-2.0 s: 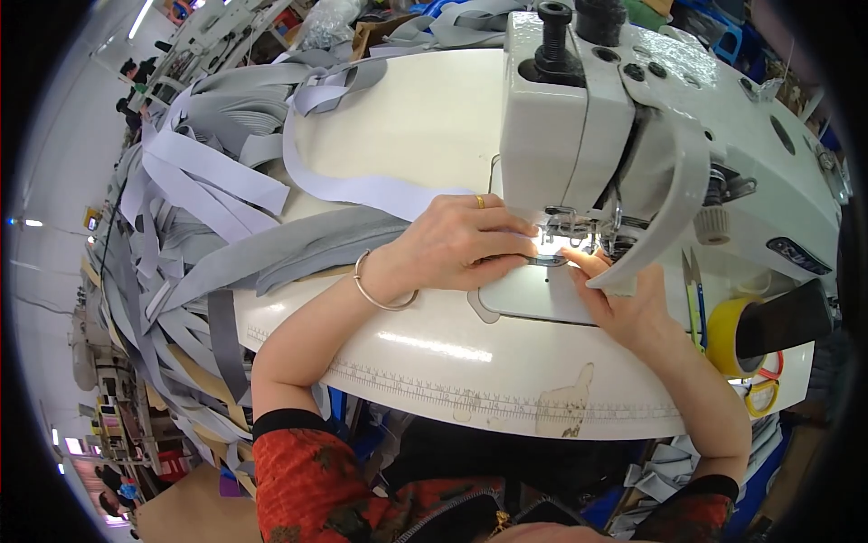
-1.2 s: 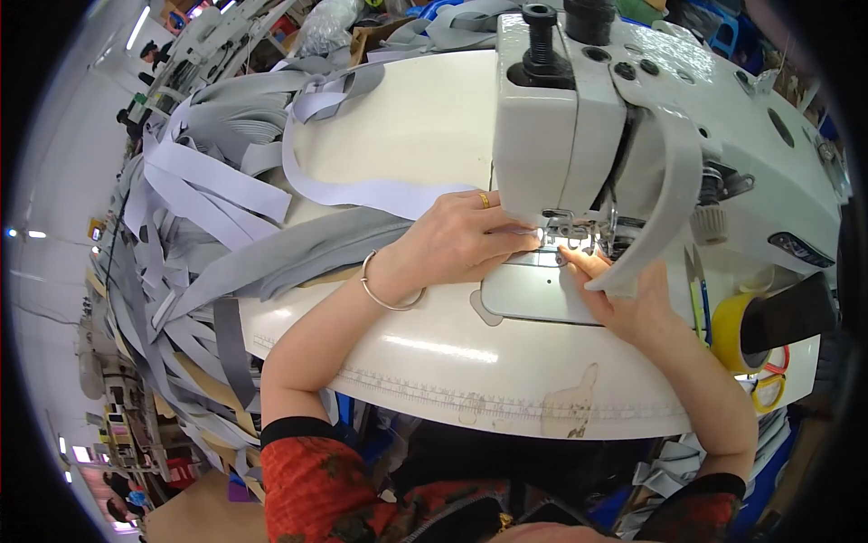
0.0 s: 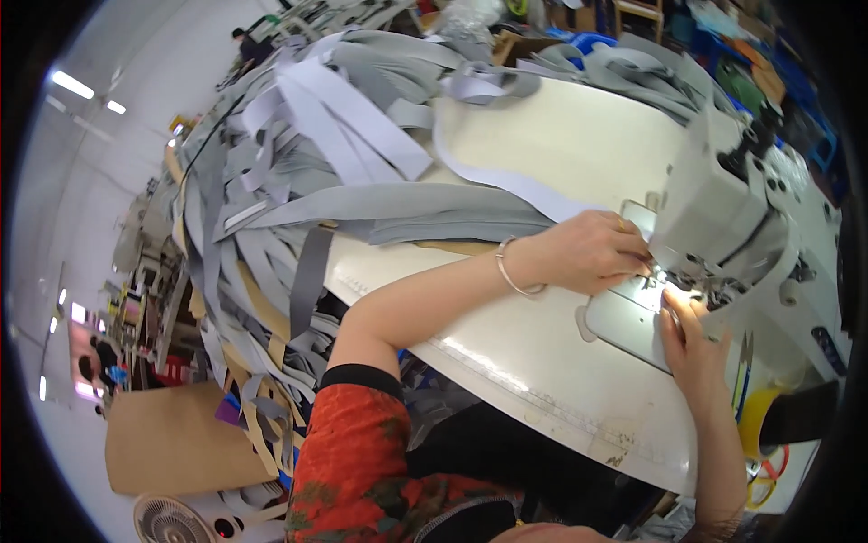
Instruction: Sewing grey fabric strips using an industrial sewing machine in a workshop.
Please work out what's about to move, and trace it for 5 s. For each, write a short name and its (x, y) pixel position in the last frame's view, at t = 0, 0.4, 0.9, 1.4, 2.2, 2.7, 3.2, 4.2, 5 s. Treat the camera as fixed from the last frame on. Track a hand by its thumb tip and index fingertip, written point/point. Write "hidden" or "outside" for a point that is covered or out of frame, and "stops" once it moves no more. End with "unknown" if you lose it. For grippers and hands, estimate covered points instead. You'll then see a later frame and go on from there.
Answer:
lavender strip with dark zipper panel: (505, 179) (525, 171) stops
grey zipper strip with metal sliders: (454, 228) (513, 236) (486, 179) (485, 151) (488, 209) stops
plain grey fabric strip: (373, 202) (373, 202) (373, 202) (373, 202) (399, 216) (556, 265) (529, 250) (549, 234) (532, 308)
tan fabric strip: (458, 247) (458, 247) (458, 247) (458, 247) (458, 247) (458, 247) (334, 239) (300, 453) hidden
dark grey fabric strip: (311, 271) (311, 271) (311, 271) (311, 271) (311, 271) (311, 271) (360, 247) (294, 381) hidden
left hand: (632, 273)/(643, 270) (470, 256)/(487, 245) (423, 209)/(416, 185) (421, 148)/(422, 107) (389, 223)/(380, 208) (535, 173)/(550, 164) (343, 255)/(333, 214) (245, 354)/(222, 335) (520, 283)/(498, 277)
right hand: (666, 317)/(668, 300) (669, 313)/(670, 292) (671, 320)/(671, 296) (675, 311)/(672, 290) (680, 304)/(673, 286) (490, 330)/(487, 298) (654, 321)/(658, 318) (664, 319)/(666, 317) (643, 352)/(641, 339)

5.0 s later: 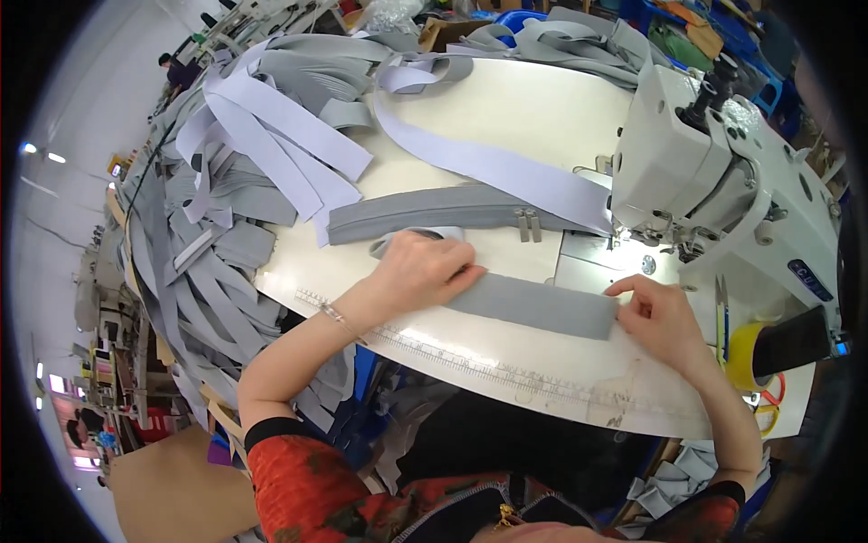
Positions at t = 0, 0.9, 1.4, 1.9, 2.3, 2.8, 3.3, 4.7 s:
grey zipper strip with metal sliders: (448, 208) (443, 204) (420, 179) (508, 219) (480, 226) (488, 227) (490, 217) (504, 224)
plain grey fabric strip: (495, 292) (451, 294) (453, 288) (411, 229) (397, 228) (406, 228) (418, 217) (409, 244)
left hand: (479, 270)/(456, 268) (348, 244)/(365, 202) (297, 168)/(271, 134) (566, 285)/(600, 272) (547, 299)/(580, 287) (567, 285)/(595, 272) (564, 276)/(604, 267) (576, 292)/(594, 282)
right hand: (616, 316)/(611, 303) (601, 321)/(600, 297) (595, 319)/(598, 295) (592, 320)/(596, 296) (601, 319)/(603, 297) (592, 322)/(596, 302) (592, 319)/(594, 302) (620, 319)/(617, 289)

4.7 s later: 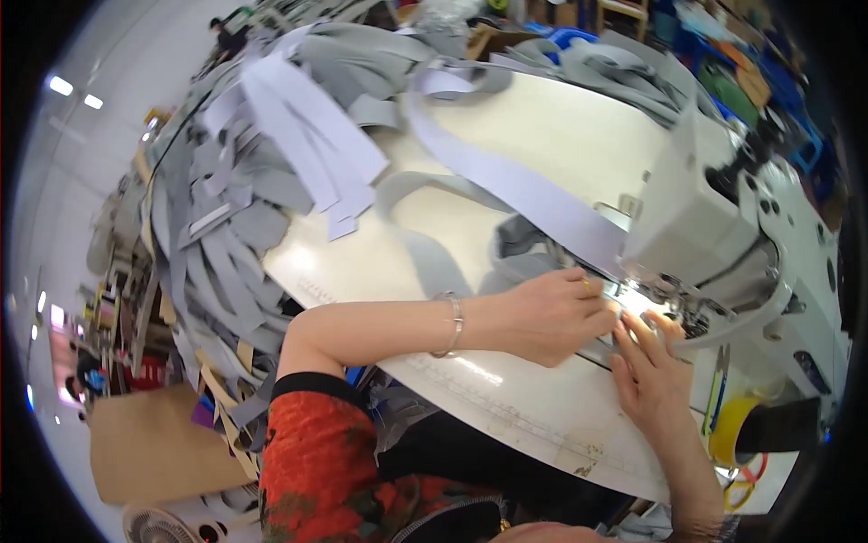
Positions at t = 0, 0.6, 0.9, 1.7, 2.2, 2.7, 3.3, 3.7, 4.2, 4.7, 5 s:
lavender strip with dark zipper panel: (495, 174) (486, 174) (492, 177) (409, 152) (472, 184) (439, 203) stops
grey zipper strip with metal sliders: (518, 247) (526, 258) (529, 261) (528, 257) (541, 267) (520, 302) (518, 305) (515, 299) (528, 272) (531, 264) (515, 263)
plain grey fabric strip: (420, 251) (444, 260) (448, 269) (419, 277) (418, 275) (471, 238) (392, 274) (389, 284) (421, 282) (424, 274) (408, 267)
grey and lavender fabric strip: (472, 81) (472, 81) (472, 81) (472, 81) (472, 81) (472, 81) (493, 90) (490, 76) (182, 5) (233, 82) (267, 69)
left hand: (577, 330)/(597, 324) (409, 52)/(411, 53) (445, 36)/(440, 46) (394, 113)/(395, 94) (434, 170)/(493, 150) (495, 60)/(463, 46) (482, 102)/(478, 94) (450, 82)/(453, 62) (176, 52)/(153, 51) (239, 98)/(222, 82) (265, 94)/(260, 79)
right hand: (616, 365)/(619, 334) (619, 352)/(623, 328) (622, 352)/(624, 328) (617, 344)/(620, 324) (618, 346)/(621, 324) (593, 395)/(606, 350) (593, 375)/(603, 341) (598, 370)/(607, 341) (617, 357)/(618, 335) (619, 348)/(621, 330) (606, 357)/(614, 345)

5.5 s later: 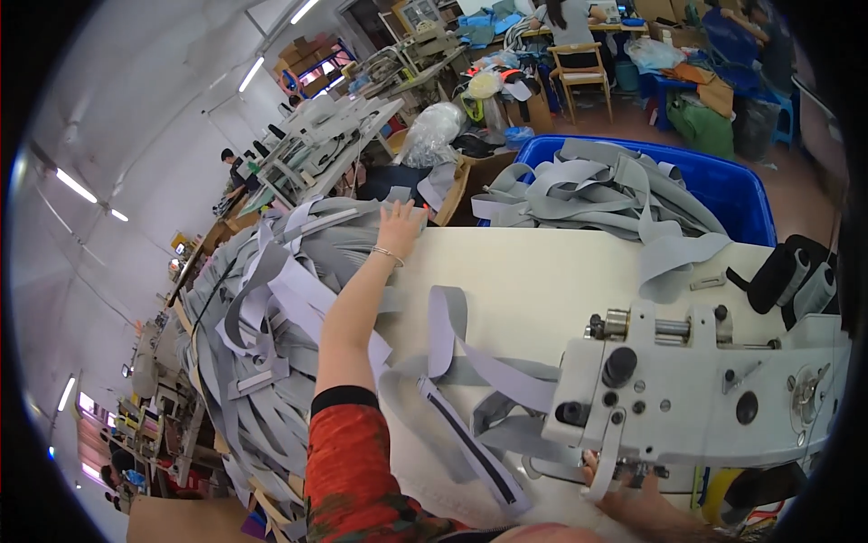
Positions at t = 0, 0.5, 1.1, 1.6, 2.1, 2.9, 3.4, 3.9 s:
lavender strip with dark zipper panel: (434, 377) (434, 377) (434, 377) (444, 404) (439, 405) (450, 395) stops
grey zipper strip with metal sliders: (502, 424) (507, 420) (506, 412) (506, 410) (497, 396) (491, 391) (476, 381) (482, 384)
left hand: (400, 233)/(410, 214) (424, 274)/(446, 264) (473, 491)/(491, 488) (491, 482)/(522, 483) (541, 448)/(562, 440) (541, 451)/(572, 441) stops
right hand: (613, 473)/(596, 464) (595, 473)/(604, 450) (595, 460)/(595, 445) (593, 459)/(593, 444) (589, 461)/(593, 454) (590, 470)/(597, 467) (590, 467)/(597, 463) (592, 468)/(597, 460)

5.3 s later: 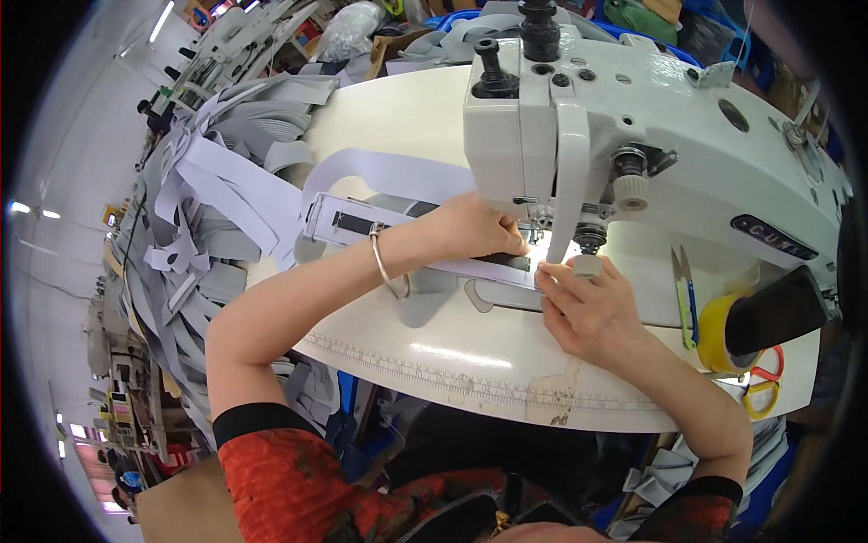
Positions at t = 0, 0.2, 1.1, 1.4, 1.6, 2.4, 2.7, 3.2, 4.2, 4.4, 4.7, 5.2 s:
lavender strip with dark zipper panel: (350, 221) (350, 226) (375, 215) (378, 212) (379, 217) (383, 201) (384, 201) (383, 207) (388, 199) (388, 199) (397, 200) (370, 190)
plain grey fabric strip: (423, 301) (427, 299) (431, 291) (307, 265) (307, 271) (319, 249) (321, 250) (322, 250) (320, 255) stops
left hand: (520, 248)/(503, 247) (526, 250)/(517, 248) (524, 227)/(509, 218) (512, 256)/(520, 243) (500, 270)/(518, 263) (503, 247)/(521, 242) (503, 247)/(519, 244) (503, 263)/(519, 260) (507, 237)/(518, 233) (514, 230)/(522, 226) (525, 229)/(525, 224) (461, 153)/(471, 118)
right hand: (549, 303)/(542, 279) (550, 305)/(542, 277) (558, 285)/(547, 258) (556, 290)/(546, 266) (554, 294)/(541, 270) (604, 237)/(612, 228) (604, 232)/(613, 226) (600, 250)/(605, 244) (581, 248)/(598, 262) (590, 254)/(602, 258) stops

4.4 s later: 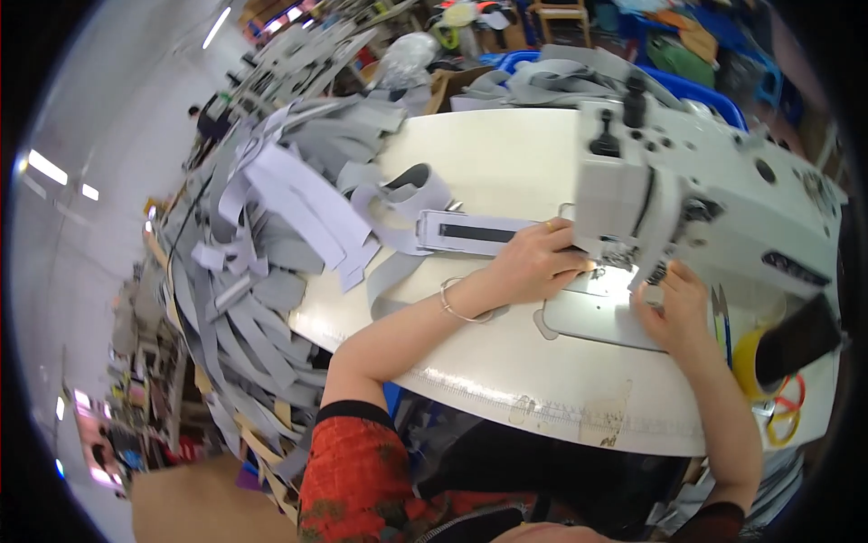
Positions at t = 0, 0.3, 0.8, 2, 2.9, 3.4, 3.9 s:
lavender strip with dark zipper panel: (461, 232) (478, 231) (444, 221) (585, 60) stops
left hand: (573, 269)/(581, 265) (583, 269)/(584, 264) (526, 195)/(537, 162) (286, 313)/(287, 301) (311, 262)/(308, 226) (291, 236)/(289, 215) (281, 218)/(282, 201)
right hand: (638, 293)/(649, 297) (642, 297)/(650, 294) (644, 292)/(648, 291) (655, 285)/(662, 290) stops

